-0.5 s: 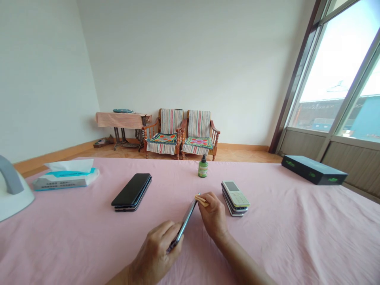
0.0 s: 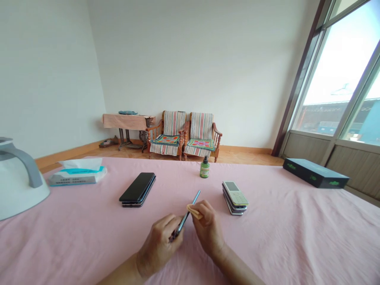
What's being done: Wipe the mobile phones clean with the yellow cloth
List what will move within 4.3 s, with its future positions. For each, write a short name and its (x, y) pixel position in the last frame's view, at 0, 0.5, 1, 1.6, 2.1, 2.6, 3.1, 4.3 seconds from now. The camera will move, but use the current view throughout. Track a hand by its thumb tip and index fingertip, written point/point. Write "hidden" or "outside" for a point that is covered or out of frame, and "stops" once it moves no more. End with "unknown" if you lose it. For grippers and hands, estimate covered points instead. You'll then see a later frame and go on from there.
yellow cloth: (194, 211) (211, 222) (203, 217) (205, 208) (231, 222) (243, 223) (235, 220) (230, 222)
blue-backed smartphone: (186, 216) (181, 211) (183, 211) (184, 194) (207, 198) (216, 205) stops
left hand: (181, 226)/(185, 231) (176, 214)/(173, 223) (178, 216)/(179, 220) (184, 202)/(179, 199) (210, 205)/(207, 204) (219, 225)/(215, 208) (203, 223)/(201, 203) (146, 185)/(136, 179)
right hand: (192, 211)/(187, 210) (205, 210)/(203, 215) (197, 196)/(199, 203) (203, 202)/(200, 207) (220, 214)/(219, 223) (234, 214)/(229, 217) (228, 218)/(225, 216) (228, 224)/(225, 225)

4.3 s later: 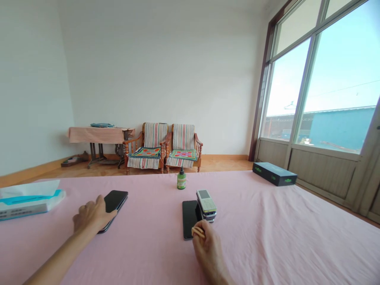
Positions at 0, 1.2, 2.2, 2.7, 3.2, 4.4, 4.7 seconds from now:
yellow cloth: (198, 232) (195, 235) (192, 240) (192, 240) (186, 222) (175, 226) (173, 217)
black smartphone: (112, 206) (167, 239) (168, 245) (165, 251) (168, 243) stops
left hand: (114, 207)/(102, 202) (166, 258)/(165, 213) outside/(174, 217) (160, 259)/(165, 206) outside/(166, 225) outside/(163, 224) outside/(164, 229)
right hand: (197, 234)/(194, 236) (196, 240)/(191, 239) (194, 245)/(186, 242) (193, 243)/(187, 242) (185, 225)/(182, 225) (181, 226)/(176, 235) (177, 217)/(173, 224)

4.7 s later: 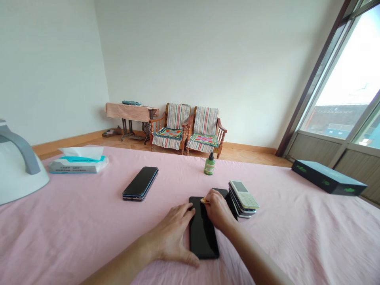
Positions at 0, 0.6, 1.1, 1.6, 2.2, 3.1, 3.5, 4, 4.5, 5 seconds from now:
yellow cloth: (204, 201) (194, 200) (203, 197) (198, 199) (197, 199) (193, 200) (193, 203) (199, 232) (194, 207) (200, 248)
left hand: (198, 271)/(197, 211) (201, 266)/(197, 221) (200, 266)/(199, 222) (200, 266)/(198, 223) (201, 268)/(200, 223) (202, 266)/(200, 225) (203, 263)/(199, 225) (197, 264)/(193, 204) (194, 262)/(192, 203) (193, 259)/(194, 204)
right hand: (208, 202)/(204, 208) (203, 200)/(198, 205) (207, 198)/(202, 203) (205, 199)/(199, 203) (203, 199)/(197, 203) (199, 201)/(193, 208) (196, 203)/(192, 211) (209, 240)/(197, 241) (197, 207)/(193, 215) (205, 249)/(194, 254)

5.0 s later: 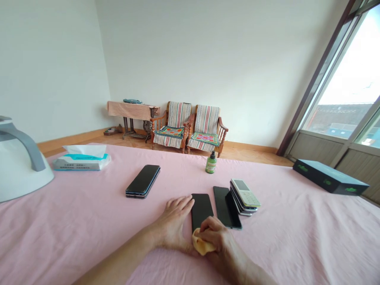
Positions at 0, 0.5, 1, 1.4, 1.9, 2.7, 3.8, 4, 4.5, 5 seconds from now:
yellow cloth: (202, 243) (201, 240) (207, 211) (199, 201) (198, 197) (202, 201) (200, 192) (199, 202) (192, 192) (191, 199)
left hand: (195, 254)/(196, 201) (195, 255)/(196, 200) (200, 257)/(199, 203) (201, 259)/(201, 201) (202, 259)/(200, 202) (191, 254)/(190, 202) stops
right hand: (207, 244)/(197, 248) (205, 242)/(196, 247) (212, 212)/(207, 219) (204, 199)/(198, 204) (202, 197)/(197, 201) (208, 202)/(204, 208) (205, 193)/(199, 193) (207, 205)/(198, 205) (197, 193)/(191, 197) (196, 196)/(190, 201)

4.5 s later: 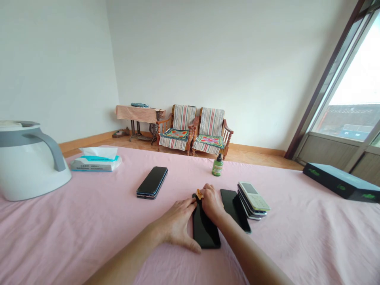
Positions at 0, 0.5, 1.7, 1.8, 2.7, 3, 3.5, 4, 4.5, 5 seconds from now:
yellow cloth: (199, 194) (199, 202) (204, 250) (213, 252) (204, 254) (219, 250) (212, 237) (211, 222) (212, 211) (222, 210)
black smartphone: (205, 221) (205, 221) (205, 221) (205, 221) (205, 221) (205, 221) (205, 221) (204, 219) (203, 217) (196, 203)
left hand: (201, 258)/(201, 203) (200, 257)/(202, 202) (198, 256)/(199, 203) (198, 257)/(199, 203) (195, 255)/(200, 204) (201, 253)/(199, 203) (203, 252)/(200, 203) (202, 253)/(205, 212) (207, 248)/(207, 221) (189, 216)/(193, 219)
right hand: (204, 196)/(199, 200) (204, 199)/(198, 203) (205, 250)/(201, 261) (213, 251)/(207, 258) (203, 251)/(202, 269) (223, 251)/(211, 250) (221, 238)/(213, 243) (216, 221)/(211, 228) (208, 210)/(208, 215) (215, 203)/(216, 208)

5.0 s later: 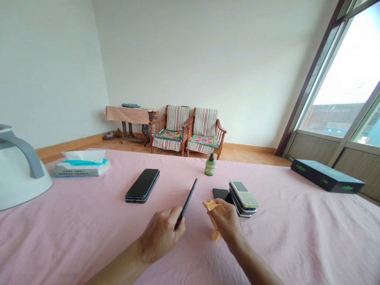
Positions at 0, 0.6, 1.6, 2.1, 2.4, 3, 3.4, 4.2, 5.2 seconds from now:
yellow cloth: (213, 211) (206, 188) (199, 198) (210, 194) (198, 202) (196, 203) (192, 205) (196, 202) (181, 214)
black smartphone: (186, 204) (187, 208) (188, 206) (189, 209) (186, 206) (188, 207) (186, 208) (187, 208) (199, 201)
left hand: (179, 219)/(184, 221) (176, 227)/(178, 231) (177, 225)/(178, 230) (176, 219)/(175, 226) (175, 216)/(175, 223) (176, 215)/(176, 222) (177, 214)/(178, 222) (179, 214)/(181, 218) (183, 218)/(177, 225)
right hand: (206, 204)/(208, 209) (205, 189)/(201, 187) (201, 201)/(194, 196) (212, 195)/(206, 191) (202, 203)/(194, 200) (201, 202)/(193, 198) (199, 206)/(189, 203) (203, 205)/(193, 200) (189, 218)/(179, 215)

